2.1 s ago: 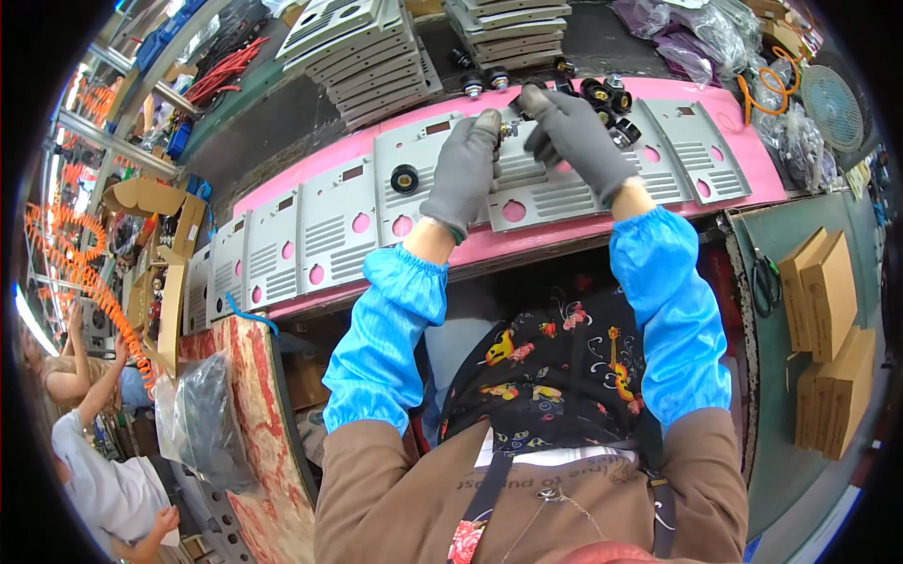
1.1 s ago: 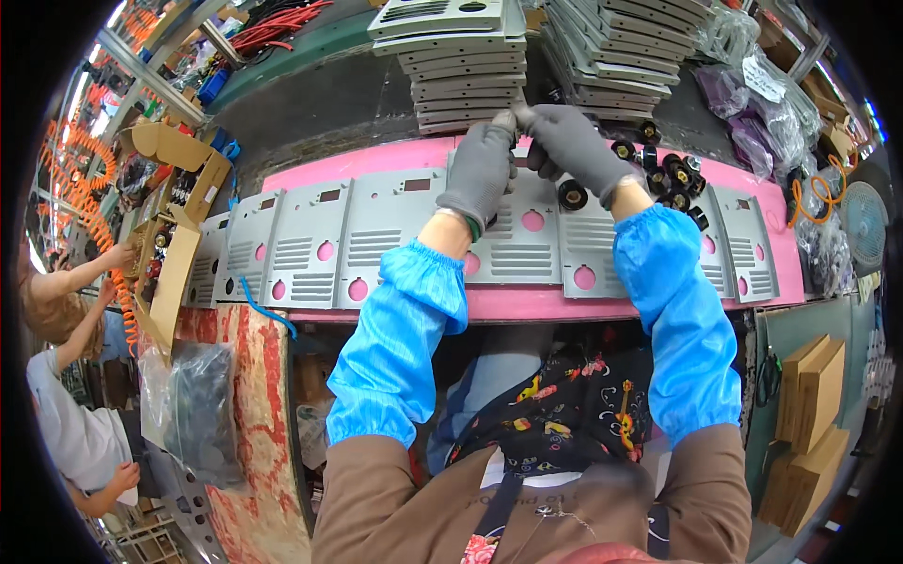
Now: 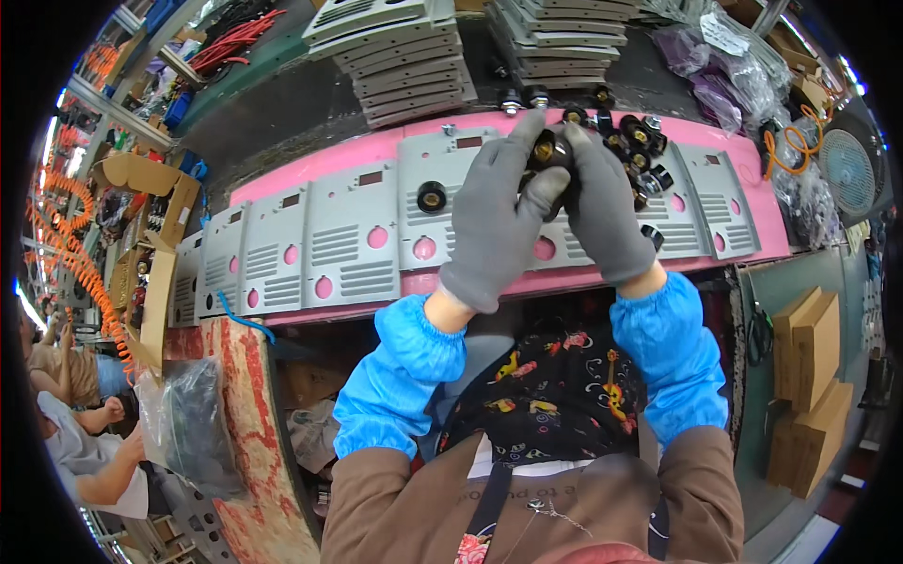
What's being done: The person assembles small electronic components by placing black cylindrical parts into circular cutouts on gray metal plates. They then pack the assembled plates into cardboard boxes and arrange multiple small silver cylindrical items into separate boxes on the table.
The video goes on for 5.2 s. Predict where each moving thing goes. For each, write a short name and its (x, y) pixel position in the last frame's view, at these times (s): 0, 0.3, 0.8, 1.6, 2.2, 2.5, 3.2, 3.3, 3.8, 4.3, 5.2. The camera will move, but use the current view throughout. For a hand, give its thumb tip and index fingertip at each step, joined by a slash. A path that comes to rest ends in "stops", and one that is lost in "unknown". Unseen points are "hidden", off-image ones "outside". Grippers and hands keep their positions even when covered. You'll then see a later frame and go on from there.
black knob with brass insert: (547, 149) (612, 217) (610, 343) (578, 343) (694, 355) (697, 351) hidden hidden hidden hidden hidden
cardboard box of knobs: (815, 348) (815, 348) (815, 348) (815, 348) (807, 348) (820, 355) (816, 333) (808, 327) (798, 338) (813, 355) (819, 348)
left hand: (563, 177)/(534, 122) (619, 249)/(594, 194) (593, 359)/(608, 343) (571, 352)/(576, 345) (709, 326)/(718, 345) (722, 330)/(718, 349) (793, 320)/(785, 320) (798, 332)/(789, 313) (782, 328)/(781, 284) (771, 355)/(797, 301) (809, 361)/(815, 308)
right hand: (582, 130)/(543, 141) (587, 239)/(587, 203) (612, 311)/(602, 341) (801, 312)/(815, 303) (809, 387)/(807, 380) (826, 396)/(820, 385) (786, 352)/(809, 340) (821, 357)/(838, 355) (811, 389)/(792, 382) (858, 384)/(856, 372) (824, 357)/(833, 343)

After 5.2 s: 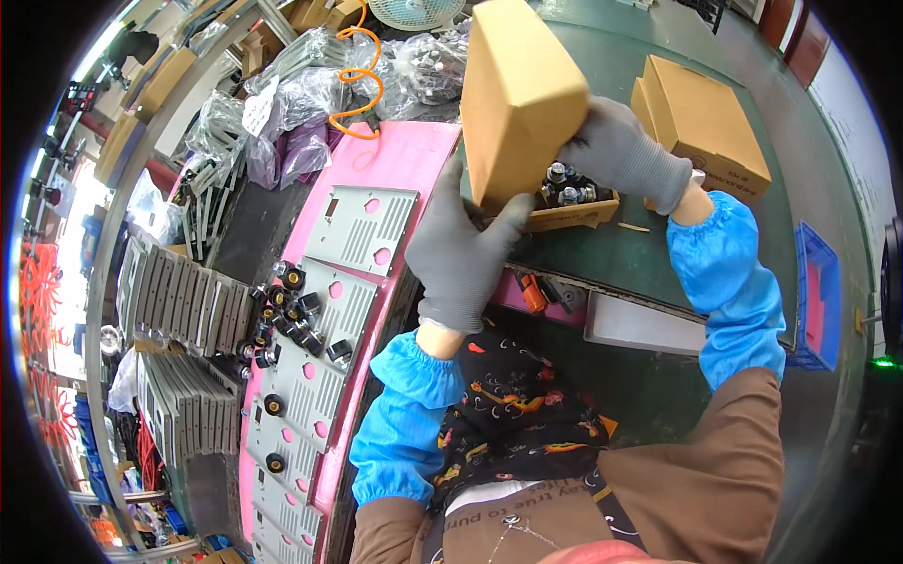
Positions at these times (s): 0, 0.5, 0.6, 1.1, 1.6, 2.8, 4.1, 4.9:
cardboard box of knobs: (536, 148) (527, 138) (528, 139) (531, 153) (511, 146) (522, 149) stops
cardboard box of knobs: (710, 124) (710, 124) (710, 124) (710, 124) (710, 124) (762, 145) (775, 240) (766, 253)
left hand: (523, 195)/(461, 163) (286, 240)/(267, 223) (281, 240)/(256, 229) (414, 236)/(341, 168) (470, 215)/(360, 132) (742, 203)/(723, 185) (739, 295)/(720, 273) (739, 312)/(731, 315)
right hand: (546, 146)/(541, 116) (559, 194)/(560, 173) (561, 196)/(560, 177) (591, 180)/(591, 151) (650, 213)/(632, 179) (805, 198)/(794, 205) (810, 262)/(803, 266) (792, 249)/(779, 267)

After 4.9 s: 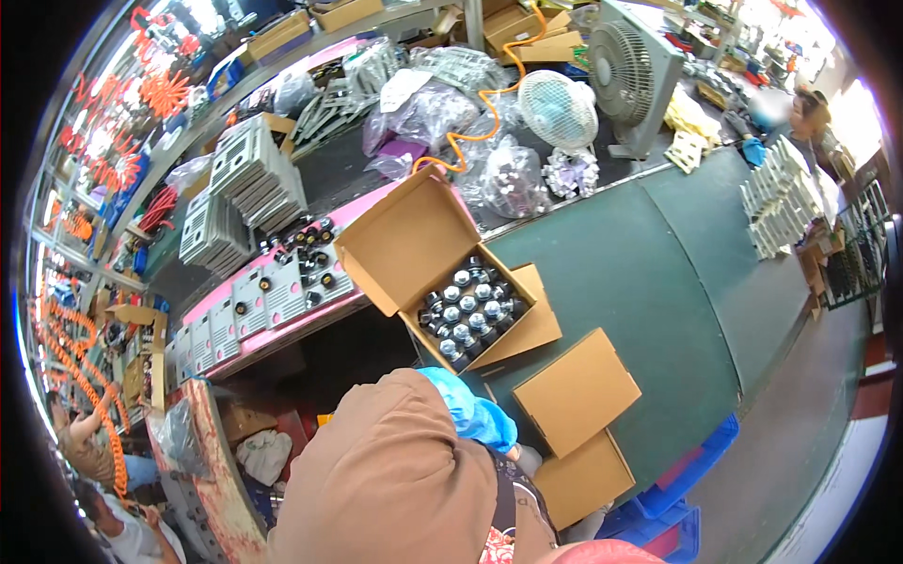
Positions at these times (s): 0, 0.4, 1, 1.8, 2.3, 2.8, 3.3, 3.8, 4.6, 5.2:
cardboard box of knobs: (583, 479) (584, 478) (576, 478) (589, 484) (630, 484) (682, 415) (684, 400) (673, 401) (675, 403) (662, 423)
left hand: (526, 480)/(523, 476) (523, 479)/(519, 475) (521, 469)/(513, 461) (501, 472)/(514, 463) (571, 496)/(576, 458) (650, 359)/(650, 352) (691, 350)/(704, 358) (647, 385)/(652, 382) (657, 390)/(659, 389) (631, 429)/(638, 420)
right hand: (609, 501)/(588, 497) (604, 498)/(595, 495) (602, 503)/(589, 510) (520, 487)/(563, 484) (608, 509)/(612, 501) (679, 452)/(681, 445) (646, 446)/(652, 443) (647, 443)/(652, 439) (647, 446)/(649, 439) (653, 453)/(651, 455)

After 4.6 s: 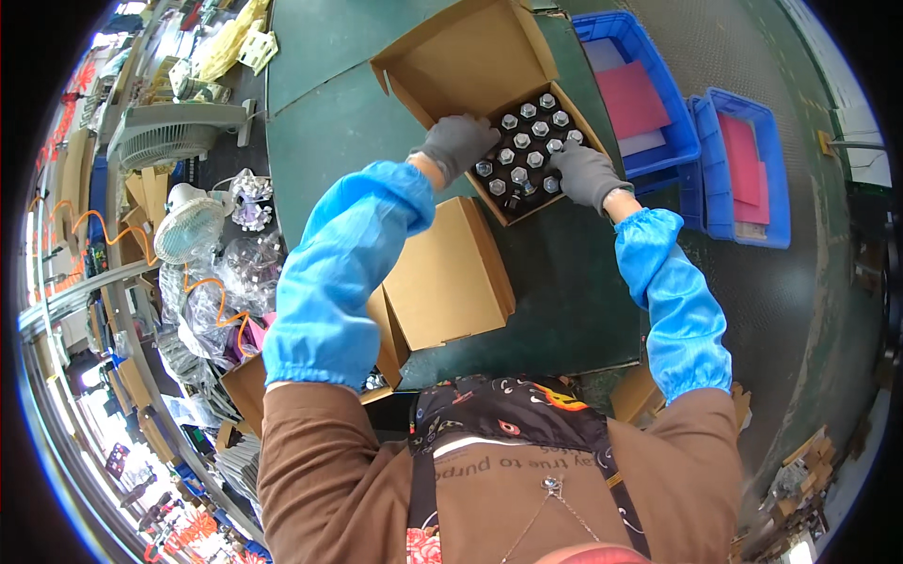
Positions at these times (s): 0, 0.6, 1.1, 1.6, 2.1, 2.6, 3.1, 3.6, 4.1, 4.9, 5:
cardboard box of knobs: (511, 127) (534, 150) (539, 145) (539, 153) (538, 144) (537, 147) (531, 146) (529, 152) (537, 144) (522, 165) (522, 165)
cardboard box of knobs: (444, 275) (444, 275) (444, 275) (444, 275) (444, 275) (444, 275) (444, 275) (444, 275) (444, 275) (471, 283) (490, 290)
left hand: (485, 148)/(488, 142) (527, 196)/(522, 179) (514, 192)/(512, 181) (523, 184)/(526, 169) (544, 171)/(528, 154) (523, 188)/(526, 177) (513, 187)/(516, 174) (384, 329)/(376, 311) (421, 362)/(413, 345) (471, 336)/(434, 301) (488, 347)/(448, 308)
right hand: (568, 171)/(561, 162) (583, 162)/(586, 163) (576, 151)/(567, 140) (582, 153)/(577, 143) (552, 185)/(550, 176) (561, 188)/(554, 170) (548, 189)/(543, 172) (525, 185)/(525, 177) (537, 178)/(537, 168) (513, 318)/(520, 288) (524, 321)/(523, 291)

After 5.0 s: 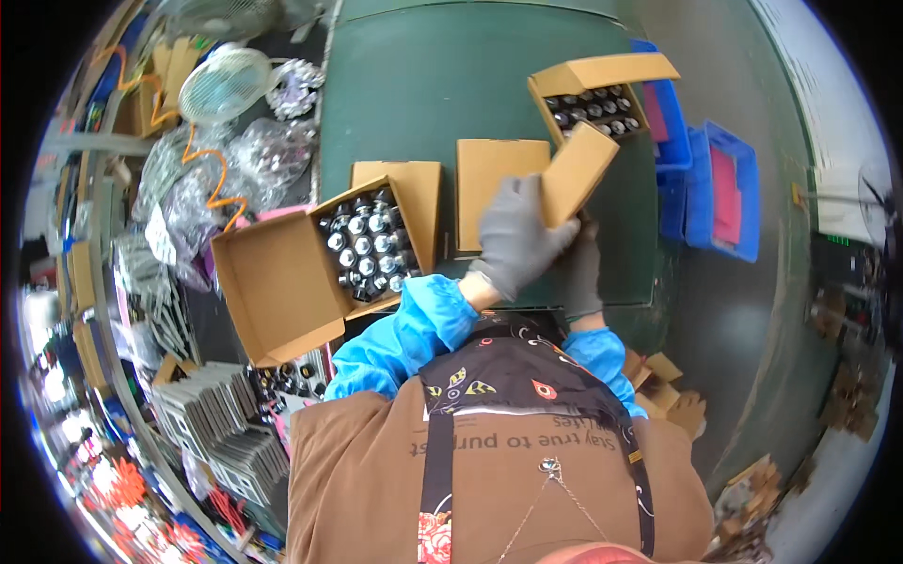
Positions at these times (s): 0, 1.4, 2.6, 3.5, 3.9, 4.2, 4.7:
cardboard box of knobs: (576, 175) (613, 252) (630, 238) (631, 240) (629, 239) stops
black knob with silver nut: hidden hidden (634, 284) (634, 286) (635, 286) (626, 291) (614, 297)
left hand: (570, 224)/(536, 182) (584, 252)/(580, 252) (615, 239)/(613, 226) (575, 252)/(577, 247) (574, 258)/(576, 254) (571, 255)/(571, 253) (568, 253)/(570, 249)
right hand: (587, 220)/(576, 206) (639, 296)/(623, 290) (668, 238)/(677, 220) (617, 301)/(613, 287) (632, 302)/(635, 286) (624, 307)/(625, 287) (627, 288)/(625, 283)

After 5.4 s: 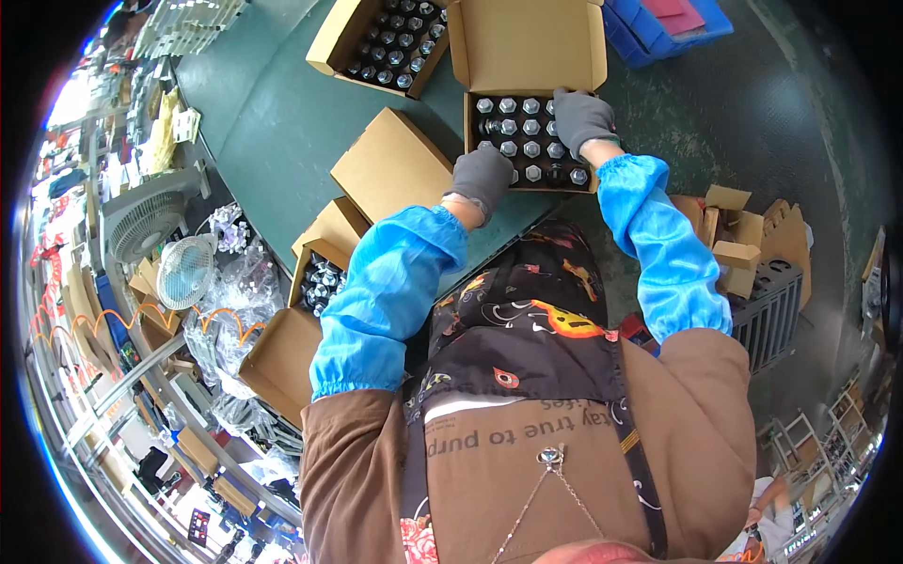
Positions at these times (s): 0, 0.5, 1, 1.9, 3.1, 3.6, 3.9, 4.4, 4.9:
cardboard box of knobs: (531, 113) (532, 112) (533, 114) (533, 93) stops
cardboard box of knobs: (392, 166) (392, 166) (392, 166) (389, 179) (379, 139) (315, 154) (295, 146) (282, 145) (282, 150)
left hand: (487, 175)/(491, 167) (487, 178)/(489, 172) (494, 126)/(495, 121) (381, 216)/(363, 216) (432, 151)/(418, 158) (230, 192)/(229, 191) (203, 177)/(205, 178) (196, 177)/(190, 173) (275, 159)/(268, 144)
right hand: (566, 110)/(569, 99) (601, 106)/(588, 90) (580, 113)/(574, 100) (443, 164)/(435, 129) (435, 128)/(408, 148) (388, 131)/(396, 128) (350, 105)/(362, 105) (343, 132)/(358, 126) (336, 123)/(324, 121)

